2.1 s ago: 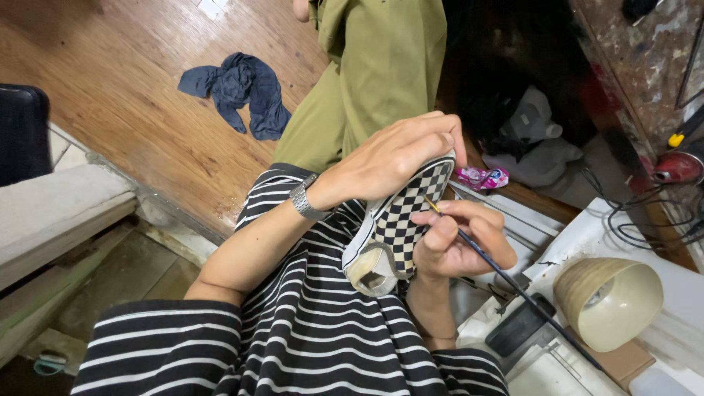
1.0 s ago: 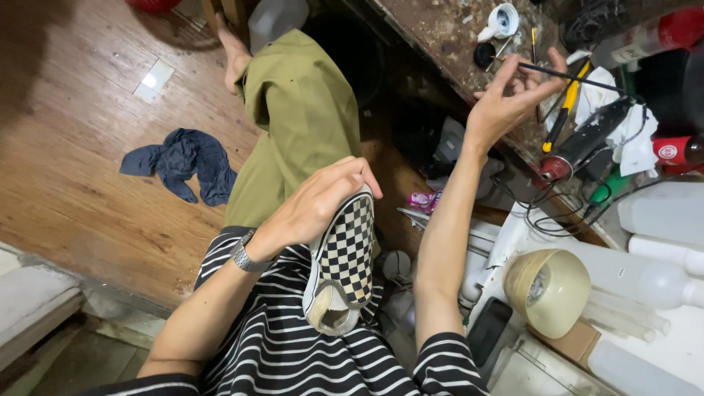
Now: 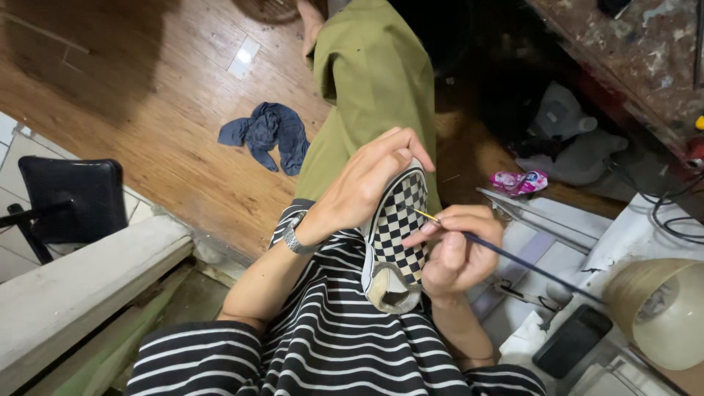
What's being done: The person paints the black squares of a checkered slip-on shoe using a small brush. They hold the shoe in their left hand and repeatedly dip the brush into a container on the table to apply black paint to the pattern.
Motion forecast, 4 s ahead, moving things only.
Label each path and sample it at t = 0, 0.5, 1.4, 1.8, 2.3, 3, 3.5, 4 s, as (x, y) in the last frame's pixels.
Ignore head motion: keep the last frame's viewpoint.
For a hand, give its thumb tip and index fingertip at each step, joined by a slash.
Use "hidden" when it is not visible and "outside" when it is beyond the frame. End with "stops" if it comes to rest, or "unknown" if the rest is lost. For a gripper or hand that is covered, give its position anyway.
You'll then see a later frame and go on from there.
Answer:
thin dark blue paintbrush: (513, 257) (537, 289) (489, 293) (488, 295) (487, 295) (484, 294) (488, 296) (492, 289)
left hand: (407, 159)/(430, 174) (397, 177)/(416, 183) (383, 178)/(406, 182) stops
right hand: (457, 235)/(446, 230) (469, 253)/(458, 253) (427, 251)/(424, 248) (425, 256)/(422, 250) (426, 254)/(424, 251) (424, 256)/(421, 250) (426, 256)/(422, 251) (431, 249)/(426, 244)

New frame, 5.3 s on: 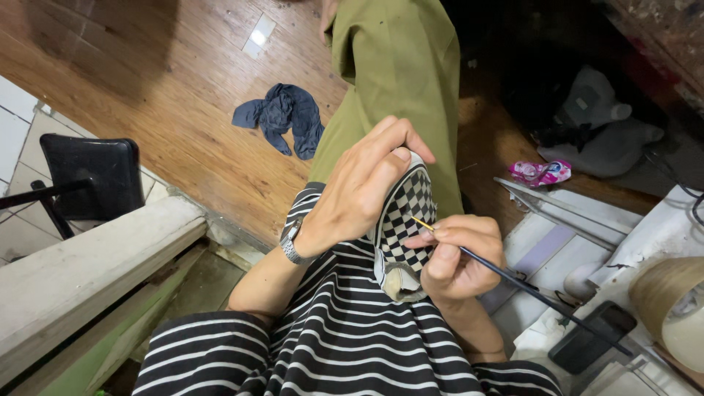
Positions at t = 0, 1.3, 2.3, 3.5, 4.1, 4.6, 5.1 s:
checkered slip-on shoe: (404, 228) (402, 228) (400, 228) (393, 217) (428, 171) (429, 168) (424, 171)
thin dark blue paintbrush: (520, 286) (511, 285) (515, 282) outside outside outside (579, 264)
left hand: (408, 161)/(431, 166) (406, 161)/(429, 167) (406, 162)/(429, 168) (344, 144)/(395, 140) (358, 133)/(412, 117) (366, 140)/(416, 120) (354, 151)/(401, 130)
right hand: (451, 245)/(446, 242) (447, 240)/(443, 236) (447, 245)/(440, 241) outside outside outside (517, 234)/(488, 230)

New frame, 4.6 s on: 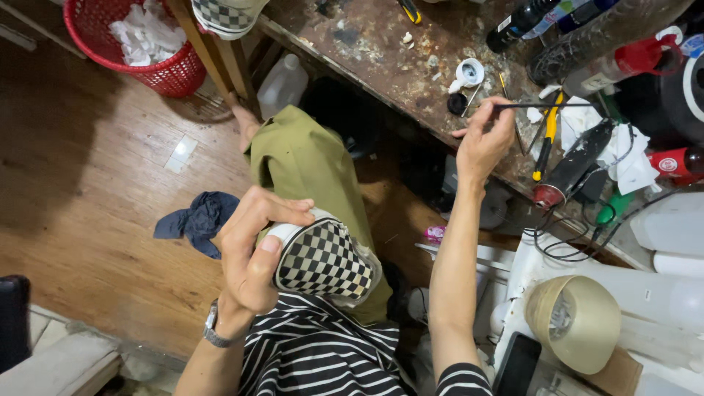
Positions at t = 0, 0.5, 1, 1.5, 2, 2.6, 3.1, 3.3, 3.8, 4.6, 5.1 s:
thin dark blue paintbrush: (528, 106) (437, 304) (401, 323) (396, 325) stops
left hand: (273, 248)/(311, 226) (264, 259)/(300, 235) (266, 263)/(304, 233) (264, 261)/(302, 230) (261, 261)/(300, 229) stops
right hand: (493, 110)/(487, 106) (394, 292)/(378, 294) (344, 310)/(343, 304) (337, 306)/(334, 302) (332, 305)/(329, 304) stops

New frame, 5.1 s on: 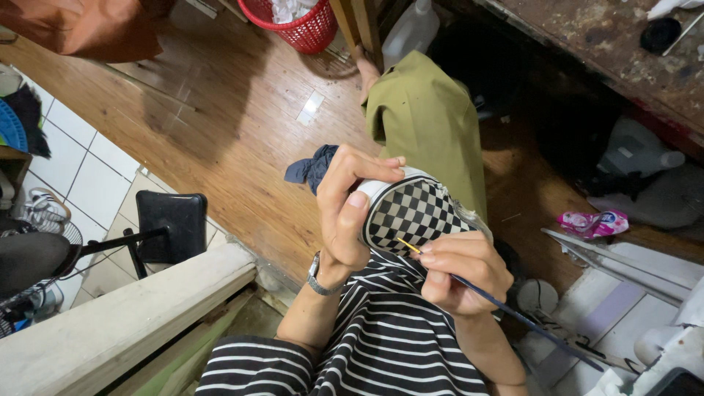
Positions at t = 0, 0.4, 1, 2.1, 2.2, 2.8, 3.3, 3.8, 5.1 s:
checkered slip-on shoe: (416, 213) (416, 213) (409, 212) (396, 186) (403, 187) (431, 199) (411, 175) (444, 70) (541, 37)
thin dark blue paintbrush: (498, 304) (502, 304) (566, 291) (542, 111) (545, 95) (543, 69) outside outside outside
left hand: (359, 204)/(403, 179) (361, 203)/(404, 180) (330, 184)/(373, 163) (310, 244)/(327, 177) (344, 278)/(338, 190) (427, 327)/(379, 183) (423, 319)/(352, 171) (461, 197)/(392, 60) (576, 176)/(484, 54)
right hand: (428, 267)/(425, 265) (430, 269)/(426, 265) (537, 270)/(520, 269) (519, 97)/(510, 85) (518, 83)/(506, 71) (518, 62)/(505, 57) outside outside outside

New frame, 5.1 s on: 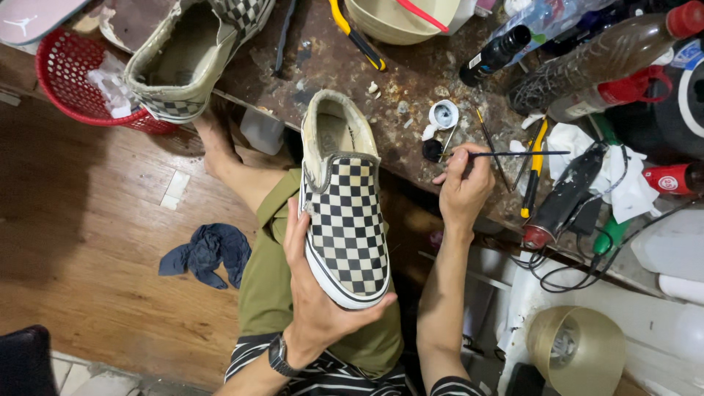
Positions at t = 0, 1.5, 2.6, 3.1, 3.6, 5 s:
checkered slip-on shoe: (344, 202) (299, 196) stops
thin dark blue paintbrush: (507, 154) (439, 240) (427, 239) (428, 243) stops
left hand: (396, 304)/(304, 223) (336, 301)/(260, 223) stops
right hand: (467, 158)/(458, 158) (377, 263)/(366, 265) (358, 264)/(358, 258) (356, 265)/(358, 258) stops

